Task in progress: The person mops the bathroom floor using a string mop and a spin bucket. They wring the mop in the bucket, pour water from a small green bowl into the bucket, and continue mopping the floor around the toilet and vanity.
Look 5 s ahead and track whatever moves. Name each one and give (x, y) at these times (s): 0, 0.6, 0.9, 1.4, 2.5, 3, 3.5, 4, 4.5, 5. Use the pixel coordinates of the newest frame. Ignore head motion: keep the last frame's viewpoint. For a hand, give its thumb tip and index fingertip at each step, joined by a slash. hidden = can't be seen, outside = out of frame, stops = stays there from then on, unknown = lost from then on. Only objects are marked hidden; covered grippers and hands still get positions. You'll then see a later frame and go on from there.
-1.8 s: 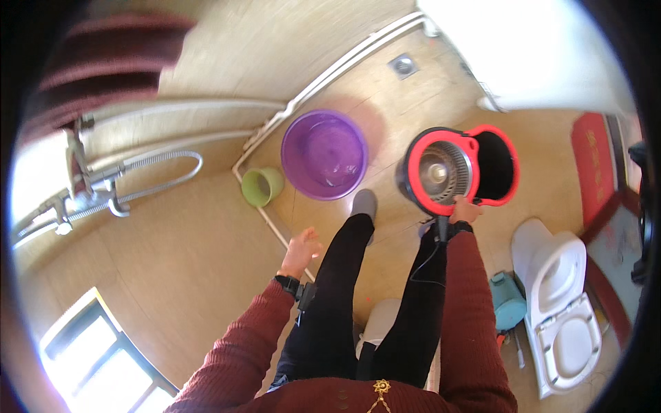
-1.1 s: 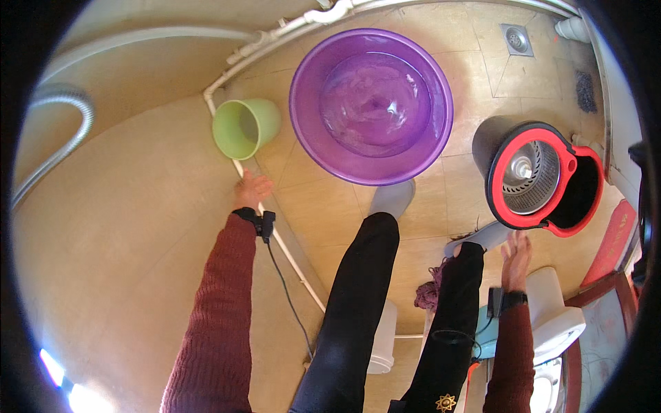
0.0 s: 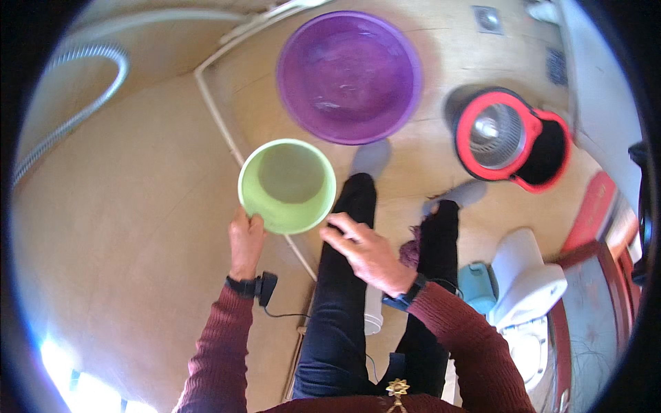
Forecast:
small green plastic pail: (287, 186) (507, 232) (526, 226) (521, 227) (549, 221) (573, 209) (567, 214) (575, 213) (563, 202) (534, 190)
left hand: (254, 216)/(256, 215) (427, 218)/(423, 221) (450, 224)/(440, 207) (382, 243)/(377, 227) (349, 266)/(354, 252) (347, 261)/(351, 247) stops
right hand: (353, 252)/(330, 232) (465, 267)/(472, 263) (499, 254)/(505, 252) (500, 236)/(505, 235) (511, 252)/(519, 249) (536, 243)/(542, 240) (533, 243)/(540, 241) (537, 240)/(543, 239) (534, 238)/(538, 238) (543, 215)/(538, 215)

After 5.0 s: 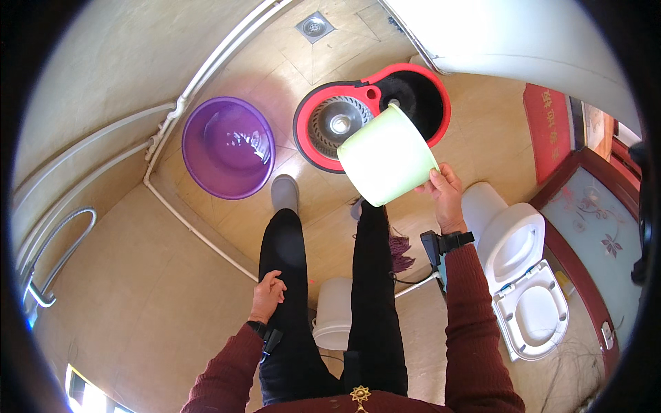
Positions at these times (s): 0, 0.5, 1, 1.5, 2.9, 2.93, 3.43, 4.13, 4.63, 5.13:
red and black spin mop bucket: (369, 110) (369, 110) (369, 110) (369, 110) (388, 157) (386, 160) (348, 189) (343, 211) (280, 216) (248, 231)
small green plastic pail: (387, 156) (390, 160) (307, 115) (283, 68) (276, 72) stops
left hand: (280, 284)/(281, 273) (279, 283)/(280, 273) (280, 284)/(280, 273) (274, 290)/(274, 279) (305, 186)/(298, 172) (306, 188)/(299, 175) (254, 209)/(248, 193) (232, 220)/(226, 200) (184, 232)/(180, 214) (169, 255)/(163, 240)
right hand: (433, 169)/(428, 172) (440, 173)/(427, 166) (345, 162)/(348, 152) (266, 101)/(271, 87) (458, 175)/(461, 167) (459, 178)/(463, 170) (427, 202)/(431, 189) (432, 206)/(437, 194) (381, 211)/(387, 196) (348, 218)/(352, 200)

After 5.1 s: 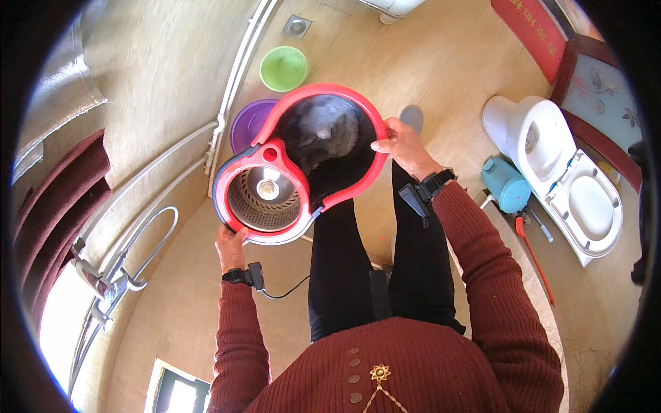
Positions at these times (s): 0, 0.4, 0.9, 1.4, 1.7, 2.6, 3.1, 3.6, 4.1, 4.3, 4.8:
red and black spin mop bucket: (299, 164) (338, 137) (345, 136) (322, 147) (326, 147) (374, 123) (353, 119) (350, 117) (374, 121) (380, 123) (393, 133)
orange long-handled brush: (535, 258) (535, 258) (535, 258) (535, 258) (535, 258) (535, 258) (535, 258) (561, 251) (534, 190) (493, 155) (443, 162)
left hand: (246, 225)/(238, 216) (278, 200)/(270, 190) (283, 197)/(278, 189) (266, 208)/(261, 197) (272, 211)/(265, 201) (309, 147)/(305, 142) (298, 142)/(293, 137) (297, 135)/(288, 128) (317, 140)/(311, 133) (323, 142)/(317, 133) (339, 148)/(333, 139)
right hand: (374, 145)/(373, 131) (420, 115)/(420, 104) (429, 115)/(427, 104) (406, 123)/(403, 113) (405, 123)/(404, 113) (413, 125)/(419, 124) (525, 255)/(529, 249) (540, 291)/(540, 292) (518, 276)/(519, 258) (483, 230)/(481, 207) (438, 202)/(435, 195)

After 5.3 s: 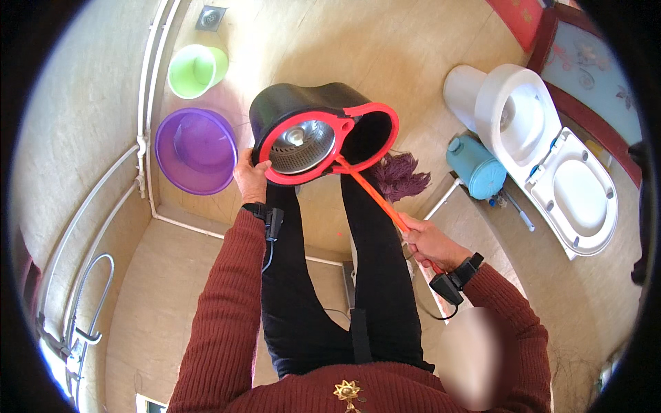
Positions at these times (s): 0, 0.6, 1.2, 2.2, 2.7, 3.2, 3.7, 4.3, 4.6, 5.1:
red and black spin mop bucket: (322, 134) (315, 133) (309, 127) (310, 132) (301, 129) (310, 114) stops
orange long-handled brush: (373, 192) (365, 171) (384, 130) (356, 167) (341, 154) (349, 141) (358, 144) (316, 147) (309, 135) (344, 181)
left hand: (268, 161)/(258, 150) (257, 159)/(248, 149) (247, 155)/(243, 144) (252, 162)/(245, 152) (235, 154)/(230, 145) (247, 124)/(238, 105) (268, 243)/(261, 217) (286, 275)/(279, 250) (280, 273)/(273, 248) (273, 270)/(269, 247)
right hand: (415, 232)/(407, 219) (380, 206)/(378, 196) (418, 162)/(411, 147) (376, 193)/(370, 187) (380, 190)/(372, 171) (386, 172)/(381, 158) (395, 203)/(392, 177) (358, 205)/(354, 175) (353, 193)/(349, 165) (377, 248)/(378, 218)

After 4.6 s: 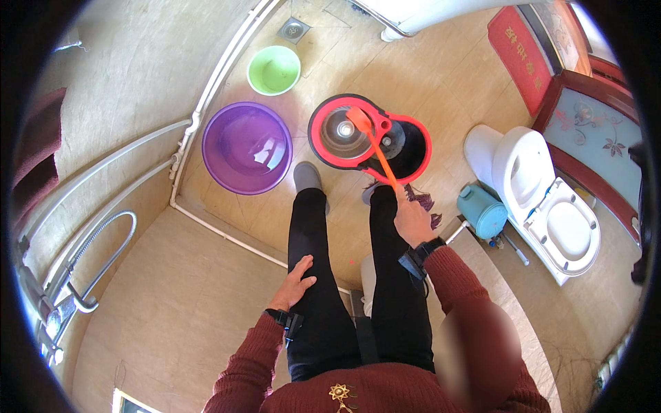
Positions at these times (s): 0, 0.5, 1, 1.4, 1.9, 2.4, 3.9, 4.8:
orange long-handled brush: (378, 155) (405, 197) (407, 172) (393, 184) (405, 175) (385, 178) (387, 174) (407, 199)
left hand: (313, 280)/(310, 256) (307, 277)/(304, 255) (310, 280)/(310, 259) (312, 280)/(312, 258) (314, 277)/(313, 256) (316, 278)/(316, 259) (302, 243)/(298, 226) (295, 174)/(290, 159)
right hand: (402, 211)/(401, 188) (420, 257)/(421, 233) (417, 201)/(415, 192) (406, 198)/(400, 187) (437, 200)/(430, 188) (395, 197)/(393, 189) (414, 201)/(411, 191) (425, 236)/(424, 223)

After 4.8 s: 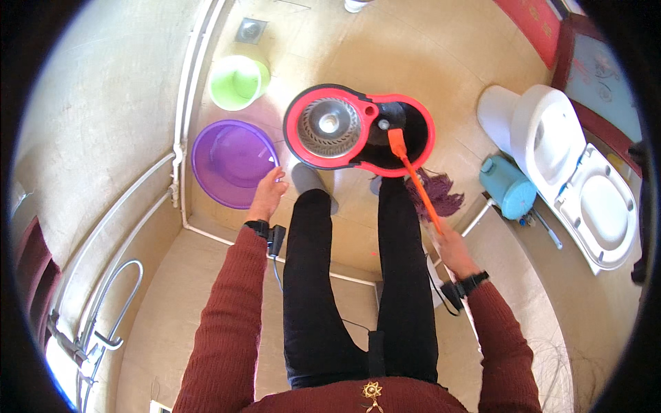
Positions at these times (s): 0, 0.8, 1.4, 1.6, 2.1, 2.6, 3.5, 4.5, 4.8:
red and black spin mop bucket: (358, 130) (360, 131) (364, 136) (369, 137) (415, 142) (409, 142) (594, 121) (553, 138) (487, 107)
orange long-handled brush: (418, 186) (450, 207) (467, 231) (460, 224) (439, 204) stops
left hand: (285, 183)/(280, 167) (281, 139)/(280, 125) (277, 139)/(273, 136) (280, 145)/(275, 140) (327, 164)/(320, 149) (325, 169)/(317, 153) (596, 209)/(608, 191) (557, 243)/(571, 234) (471, 203)/(467, 177)
right hand: (436, 233)/(435, 216) (474, 283)/(483, 259) (478, 276)/(482, 271) (453, 258)/(455, 256) (425, 189)/(420, 185) (424, 169)/(426, 169) (561, 160)/(555, 138) (546, 172)/(544, 152) (506, 151)/(528, 135)

